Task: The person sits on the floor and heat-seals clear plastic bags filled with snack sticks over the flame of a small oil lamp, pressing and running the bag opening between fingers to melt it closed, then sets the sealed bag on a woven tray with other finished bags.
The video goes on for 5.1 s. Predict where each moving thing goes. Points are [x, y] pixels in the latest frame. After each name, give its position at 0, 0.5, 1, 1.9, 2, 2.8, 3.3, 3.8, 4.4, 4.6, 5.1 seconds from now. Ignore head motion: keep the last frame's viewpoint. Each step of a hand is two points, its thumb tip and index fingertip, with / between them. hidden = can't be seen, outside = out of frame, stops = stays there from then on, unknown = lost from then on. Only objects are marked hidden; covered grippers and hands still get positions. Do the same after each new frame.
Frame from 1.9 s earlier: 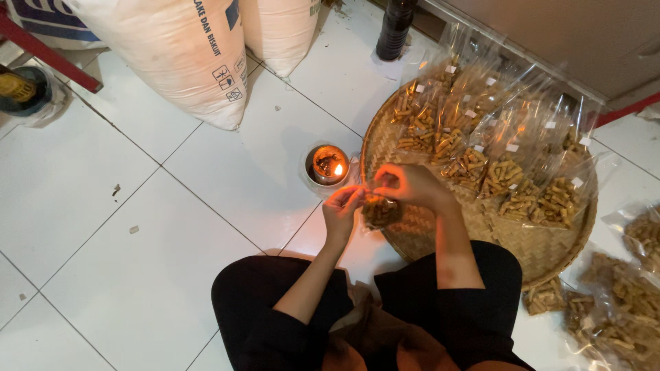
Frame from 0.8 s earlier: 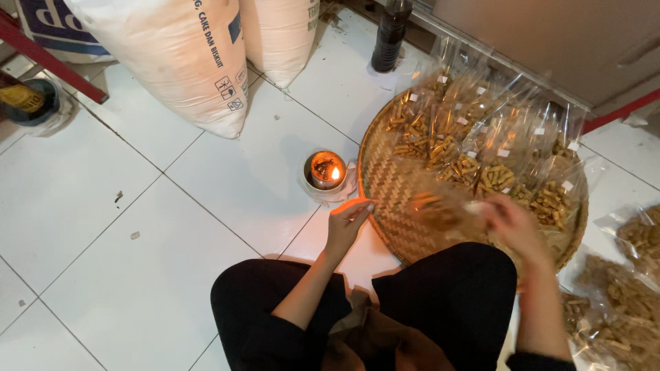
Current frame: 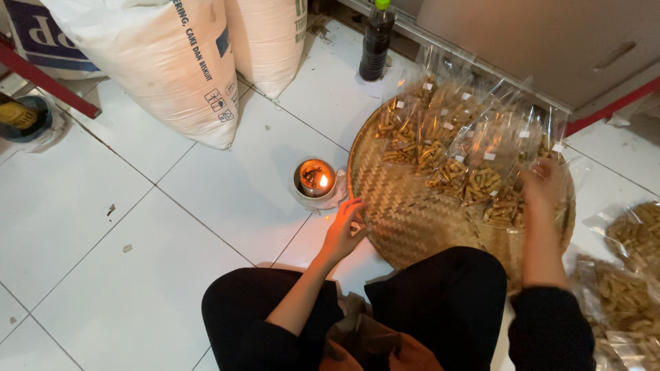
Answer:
clear plastic bag of snack sticks: [484, 182] [473, 185] [374, 228] [358, 219] [363, 233] [362, 217] [347, 222] [349, 231] [355, 216] [356, 218] [351, 221]
left hand: [370, 228]/[365, 207] [367, 236]/[368, 220] [381, 263]/[350, 211] [355, 243]/[353, 217] [359, 250]/[361, 232] [364, 242]/[351, 214] [349, 220]/[345, 209] [346, 218]/[346, 216] [332, 208]/[340, 197] [331, 209]/[342, 207] [336, 210]/[321, 210]
right hand: [517, 159]/[541, 152] [484, 160]/[491, 157] [395, 208]/[409, 198] [375, 246]/[366, 227] [384, 261]/[371, 230] [365, 228]/[368, 212] [355, 213]/[352, 202] [360, 212]/[357, 212] [372, 190]/[363, 188] [375, 191]/[366, 192] [363, 198]/[352, 200]

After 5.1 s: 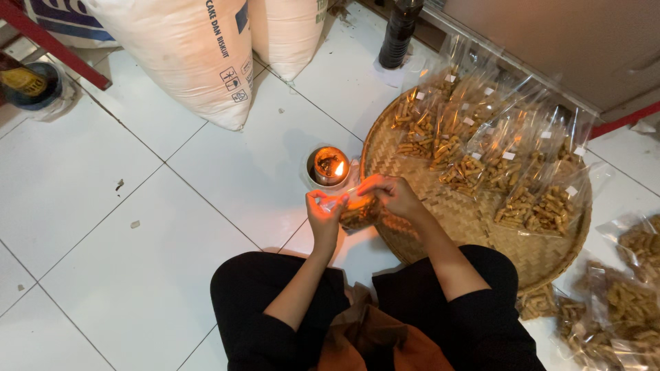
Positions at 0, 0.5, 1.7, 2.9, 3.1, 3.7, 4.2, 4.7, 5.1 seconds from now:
clear plastic bag of snack sticks: [359, 211] [362, 214] [354, 211] [351, 214] [352, 215] [350, 215] stops
left hand: [343, 199]/[328, 198] [346, 193]/[348, 190] [339, 182]/[340, 183] [332, 190]/[333, 191] [332, 193]/[333, 192] [331, 198]/[332, 198] [330, 198]/[331, 197] [327, 202]/[329, 203] [328, 203]/[328, 203]
right hand: [372, 189]/[361, 191] [375, 190]/[365, 189] [347, 180]/[350, 177] [350, 180]/[346, 178] [348, 181]/[346, 183] [348, 181]/[345, 183] [346, 180]/[347, 183] [347, 184]/[344, 184] [347, 181]/[348, 190]

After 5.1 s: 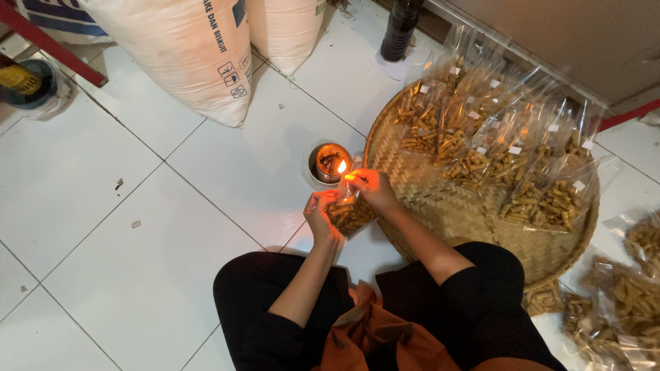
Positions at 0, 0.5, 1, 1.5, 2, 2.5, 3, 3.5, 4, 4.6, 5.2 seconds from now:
clear plastic bag of snack sticks: [349, 211] [348, 213] [359, 208] [363, 206] [362, 200] [361, 198] [360, 198] [364, 197] [368, 196] stops
left hand: [330, 199]/[330, 200] [327, 201]/[327, 202] [350, 195]/[350, 192] [346, 190]/[348, 188] [340, 187]/[336, 185] [338, 185]/[339, 185] stops
right hand: [349, 177]/[350, 186] [349, 178]/[346, 182] [358, 194]/[360, 187] [380, 178]/[375, 174] [366, 173]/[363, 176] [366, 170]/[363, 170] [366, 169]/[362, 168] [370, 168]/[365, 167] [375, 166]/[372, 165] [378, 167]/[375, 165] [384, 169]/[383, 167]

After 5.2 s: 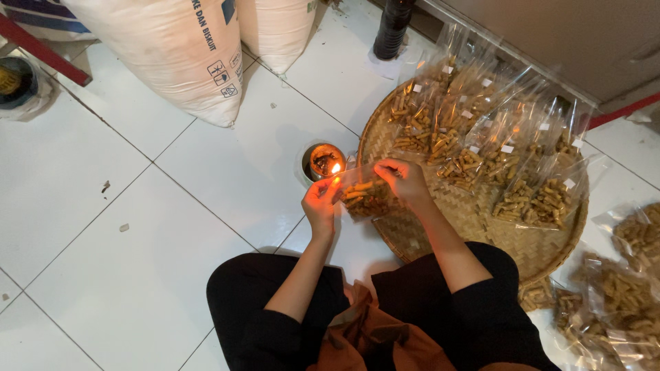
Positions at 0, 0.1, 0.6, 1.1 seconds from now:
right hand: [378, 169]/[376, 166] [380, 171]/[379, 171] [380, 176]/[379, 175] [386, 178]/[386, 177]

